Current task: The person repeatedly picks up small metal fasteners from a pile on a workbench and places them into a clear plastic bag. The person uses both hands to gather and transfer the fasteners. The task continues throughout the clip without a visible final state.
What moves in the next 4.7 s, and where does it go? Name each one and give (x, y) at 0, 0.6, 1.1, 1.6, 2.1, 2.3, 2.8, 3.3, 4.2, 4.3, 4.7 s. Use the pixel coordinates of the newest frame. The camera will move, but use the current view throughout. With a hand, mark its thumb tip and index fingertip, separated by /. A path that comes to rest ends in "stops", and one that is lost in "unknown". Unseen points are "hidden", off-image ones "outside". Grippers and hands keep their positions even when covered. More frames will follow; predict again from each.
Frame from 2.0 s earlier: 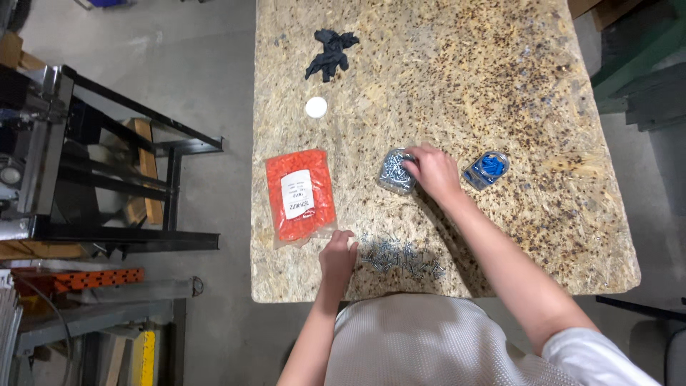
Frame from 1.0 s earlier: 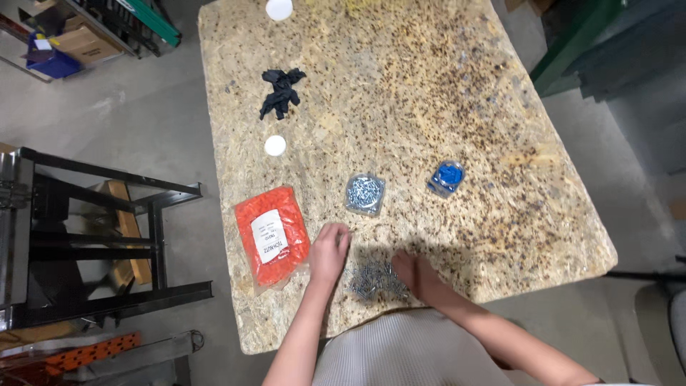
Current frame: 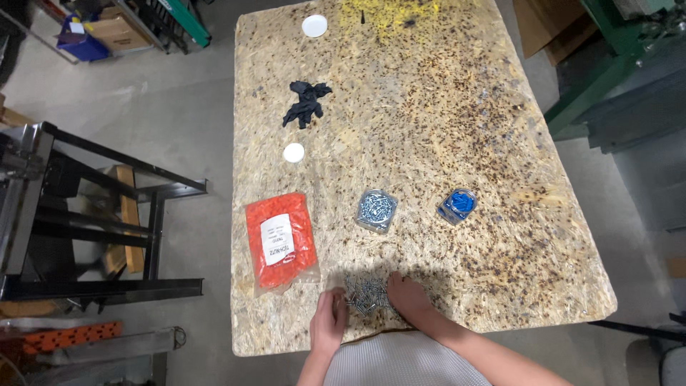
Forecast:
small silver screw: hidden (388, 222) (378, 202) (378, 199) hidden hidden hidden hidden hidden hidden hidden
small silver screw: hidden hidden hidden hidden hidden hidden (374, 270) (385, 200) hidden hidden hidden
left hand: (339, 301)/(344, 297) (344, 331)/(347, 331) (338, 343)/(342, 345) (335, 343)/(339, 344) (352, 304)/(349, 292) (361, 308)/(359, 299) (359, 304)/(357, 302) (362, 296)/(359, 299) (371, 218)/(367, 214) (371, 215)/(370, 211) (354, 219)/(354, 205)
right hand: (406, 292)/(398, 284) (387, 232)/(392, 238) (379, 212)/(383, 220) (384, 204)/(376, 202) (376, 286)/(373, 281) (383, 289)/(380, 289) (376, 271)/(377, 281) (386, 206)/(383, 206) (407, 228)/(407, 224) (420, 252)/(415, 247) (419, 300)/(414, 296)

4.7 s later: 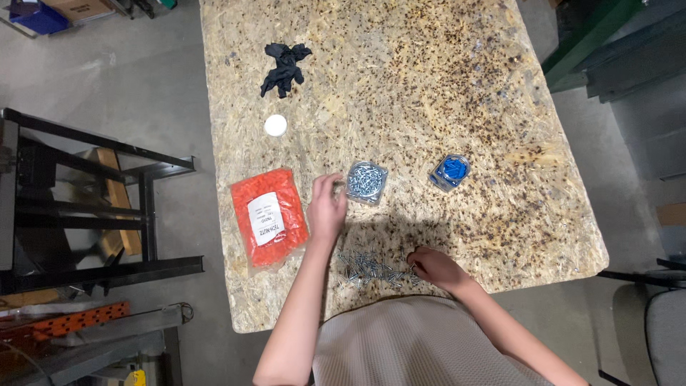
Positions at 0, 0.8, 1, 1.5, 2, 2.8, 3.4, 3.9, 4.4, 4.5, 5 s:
small silver screw: hidden hidden (410, 271) (385, 175) (373, 164) hidden hidden hidden hidden hidden hidden
small silver screw: hidden hidden hidden hidden hidden hidden (401, 249) (368, 173) (368, 173) (369, 172) hidden
left hand: (344, 192)/(343, 178) (352, 283)/(352, 277) (353, 279)/(353, 276) (353, 228)/(351, 227) (351, 223)/(349, 220) (346, 213)/(350, 206) (342, 291)/(347, 287) (327, 296)/(331, 286) (328, 301)/(333, 292) (328, 299)/(334, 291) (331, 293)/(333, 282)
right hand: (414, 268)/(410, 265) (412, 281)/(412, 278) (412, 278)/(411, 276) (385, 185)/(385, 180) (375, 170)/(372, 161) (406, 257)/(400, 254) (403, 247)/(410, 256) (373, 177)/(364, 171) (374, 180)/(364, 170) (376, 179)/(365, 170) (381, 200)/(375, 205)

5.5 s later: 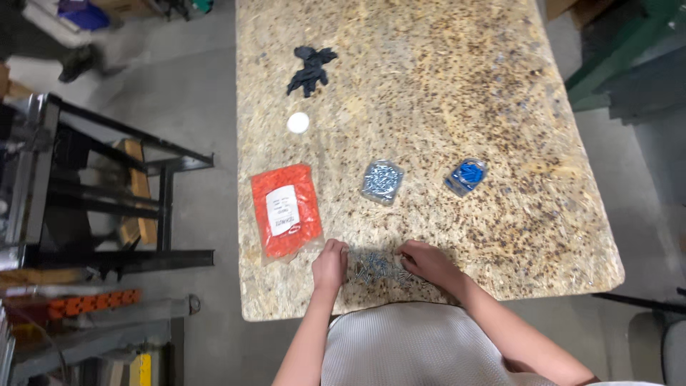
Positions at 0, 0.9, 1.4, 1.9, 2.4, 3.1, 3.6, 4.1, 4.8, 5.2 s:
small silver screw: hidden (413, 255) (407, 257) (406, 193) (402, 186) (382, 166) hidden hidden hidden hidden
small silver screw: hidden hidden hidden hidden hidden hidden (365, 237) (380, 236) (391, 179) hidden
left hand: (346, 254)/(347, 251) (374, 180)/(375, 178) (357, 191)/(358, 186) (364, 260)/(365, 258) (361, 261)/(363, 253) (357, 262)/(358, 259) (365, 241)/(366, 234) (384, 244)/(384, 239) (362, 247)/(365, 242) (361, 217)/(356, 212)
right hand: (403, 263)/(401, 254) (415, 261)/(413, 254) (411, 267)/(411, 264) (408, 197)/(409, 193) (405, 190)/(406, 187) (384, 172)/(384, 168) (378, 235)/(375, 233) (380, 233)/(377, 233) (391, 185)/(390, 181) (421, 212)/(419, 205)

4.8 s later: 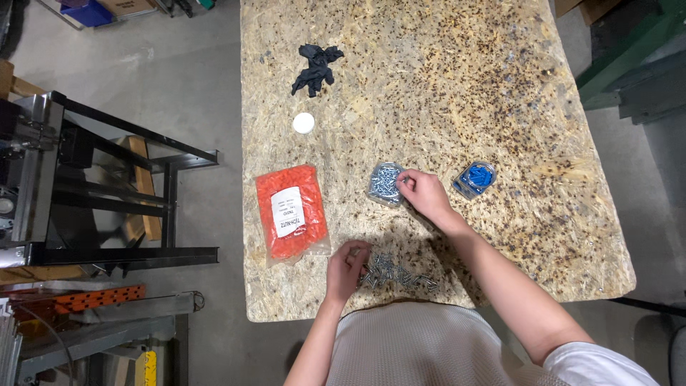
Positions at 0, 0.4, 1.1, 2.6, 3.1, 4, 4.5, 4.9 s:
left hand: (368, 251)/(371, 247) (367, 220)/(362, 215) (382, 182)/(384, 177) (349, 272)/(351, 267) (351, 261)/(352, 259) (374, 188)/(377, 183) (358, 264)/(360, 256) (352, 267)/(351, 267)
right hand: (398, 188)/(396, 184) (428, 216)/(426, 209) (430, 239)/(428, 228) (392, 193)/(391, 189) (405, 191)/(405, 181) (420, 262)/(420, 255) (413, 251)/(416, 249) (397, 182)/(398, 179)

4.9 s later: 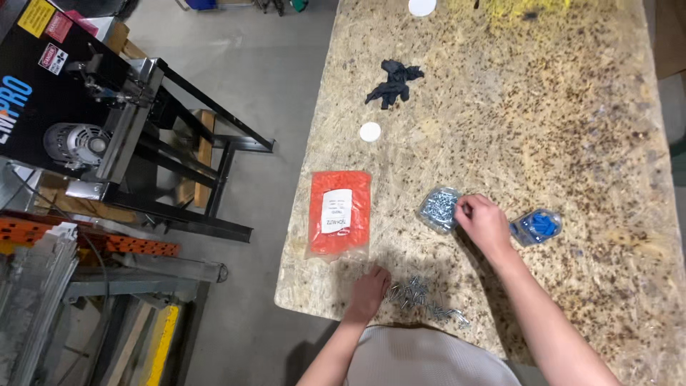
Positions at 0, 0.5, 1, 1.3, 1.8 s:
left hand: (388, 281)/(387, 281) (406, 261)/(401, 263) (435, 209)/(443, 202) (411, 266)/(409, 270) (394, 299)/(394, 294)
right hand: (456, 210)/(457, 207) (459, 242)/(456, 235) (461, 265)/(460, 257) (444, 283)/(440, 275) (441, 282)/(430, 276)

